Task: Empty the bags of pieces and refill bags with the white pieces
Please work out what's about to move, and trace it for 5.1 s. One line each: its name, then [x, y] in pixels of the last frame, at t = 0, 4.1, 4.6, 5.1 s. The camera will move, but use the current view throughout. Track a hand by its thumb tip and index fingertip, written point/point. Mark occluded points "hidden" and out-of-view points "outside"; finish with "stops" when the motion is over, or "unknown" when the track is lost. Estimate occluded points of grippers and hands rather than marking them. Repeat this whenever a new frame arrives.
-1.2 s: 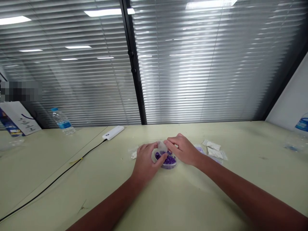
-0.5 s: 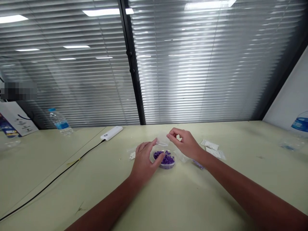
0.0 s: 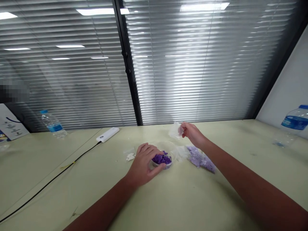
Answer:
clear plastic bowl of dark purple pieces: [162, 160] [158, 154] [163, 151] [164, 147]
empty clear plastic bag: [175, 131] [182, 137] stops
left hand: [164, 162]/[163, 154] [159, 158]/[161, 159] [160, 161]/[165, 162] [163, 161]/[155, 139]

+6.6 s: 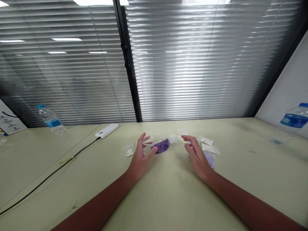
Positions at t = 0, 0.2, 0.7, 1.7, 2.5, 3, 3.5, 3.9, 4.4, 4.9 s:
clear plastic bowl of dark purple pieces: [160, 146] [165, 151] [162, 147] [165, 148] [168, 154] [167, 155] [169, 150] [167, 151] [166, 155] [167, 157]
left hand: [156, 147]/[145, 133] [166, 162]/[154, 135] [156, 147]/[147, 133] [166, 160]/[152, 134] [141, 145]/[143, 132] stops
right hand: [187, 144]/[182, 138] [187, 144]/[183, 138] [189, 144]/[182, 139] [186, 144]/[177, 141] [182, 142]/[171, 146] [181, 143]/[171, 148] [182, 142]/[174, 145] [179, 145]/[172, 146] stops

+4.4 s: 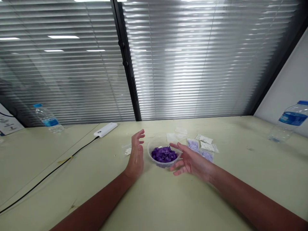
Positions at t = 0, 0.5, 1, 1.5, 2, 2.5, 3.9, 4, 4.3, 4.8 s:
clear plastic bowl of dark purple pieces: [165, 153] [166, 155] [166, 153] [165, 153] [166, 161] [165, 159] [166, 144] stops
clear plastic bowl for white pieces: hidden hidden hidden hidden [31, 155] [31, 155] [52, 150] [58, 149] [115, 148] [162, 182]
left hand: [140, 144]/[143, 132] [139, 144]/[143, 132] [139, 144]/[143, 132] [139, 144]/[144, 132] [166, 181]/[164, 168] [167, 176]/[170, 157] [54, 150]/[53, 157] [57, 150]/[58, 154] [109, 158]/[114, 152] [148, 208]/[158, 171]
right hand: [179, 143]/[171, 145] [179, 143]/[171, 146] [180, 143]/[171, 146] [179, 143]/[169, 147] [177, 147]/[168, 149] [176, 146]/[167, 149] [168, 165]/[164, 166] [169, 165]/[165, 168] [169, 166]/[167, 172] [173, 156]/[181, 170]

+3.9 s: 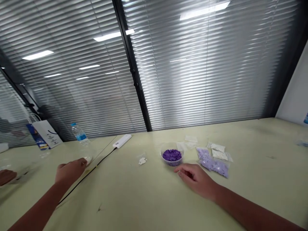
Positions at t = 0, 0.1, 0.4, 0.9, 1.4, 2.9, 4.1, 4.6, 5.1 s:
clear plastic bowl for white pieces: [87, 159] [90, 158] [132, 157] [172, 186] [167, 168] stops
small clear zip bag for white pieces: [142, 160] [142, 160] [142, 160] [142, 160] [143, 159] [154, 180] [164, 197] [165, 197] [165, 191]
left hand: [87, 159]/[86, 165] [89, 159]/[90, 163] [127, 166]/[131, 161] [161, 213]/[169, 178] [143, 157]/[142, 157] [156, 172]/[151, 173] [169, 195]/[166, 199] [169, 194]/[165, 198] [168, 191]/[162, 194]
right hand: [179, 173]/[176, 175] [179, 173]/[177, 177] [179, 174]/[178, 181] [183, 164]/[192, 179] [180, 180]/[195, 183] [186, 160]/[198, 167] [174, 193]/[165, 191] [172, 194]/[172, 197] [171, 200]/[169, 202]

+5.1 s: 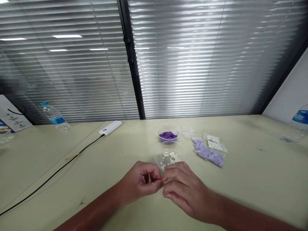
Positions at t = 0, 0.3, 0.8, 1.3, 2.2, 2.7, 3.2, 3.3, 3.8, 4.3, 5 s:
clear plastic bowl for white pieces: [167, 160] [167, 160] [167, 160] [167, 160] [167, 160] [167, 160] [167, 160] [167, 160] [167, 160] [167, 160] [175, 152]
small clear zip bag for white pieces: [162, 184] [165, 189] [159, 197] [163, 185] [177, 148] [179, 145] [178, 142] [175, 145] [174, 144] [142, 139] [138, 142]
left hand: [164, 184]/[157, 186] [168, 207]/[172, 188] [159, 173]/[170, 185] [161, 183]/[167, 187] [176, 162]/[177, 147] [185, 155]/[175, 149] [185, 149]/[174, 147] [182, 160]/[178, 145] [180, 158]/[177, 145] [143, 135]/[142, 135] [157, 142]/[159, 136]
right hand: [169, 193]/[167, 196] [174, 186]/[170, 187] [173, 186]/[171, 186] [175, 190]/[168, 189] [194, 143]/[186, 145] [194, 143]/[186, 146] [192, 142]/[186, 146] [191, 143]/[186, 147] [185, 143]/[187, 147] [183, 149]/[190, 159] [183, 150]/[187, 158]

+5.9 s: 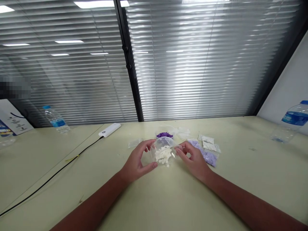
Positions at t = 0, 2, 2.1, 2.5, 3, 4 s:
clear plastic bowl for white pieces: [164, 151] hidden [31, 146] [31, 146] hidden hidden
pair of clear bags full of white pieces: [209, 143] [207, 139] [207, 142] [210, 139] [209, 139] [167, 185]
right hand: [177, 150]/[181, 153] [205, 141]/[201, 135] [207, 145]/[202, 136] [207, 142]/[205, 136] [207, 142]/[207, 138] [164, 177]/[161, 177]

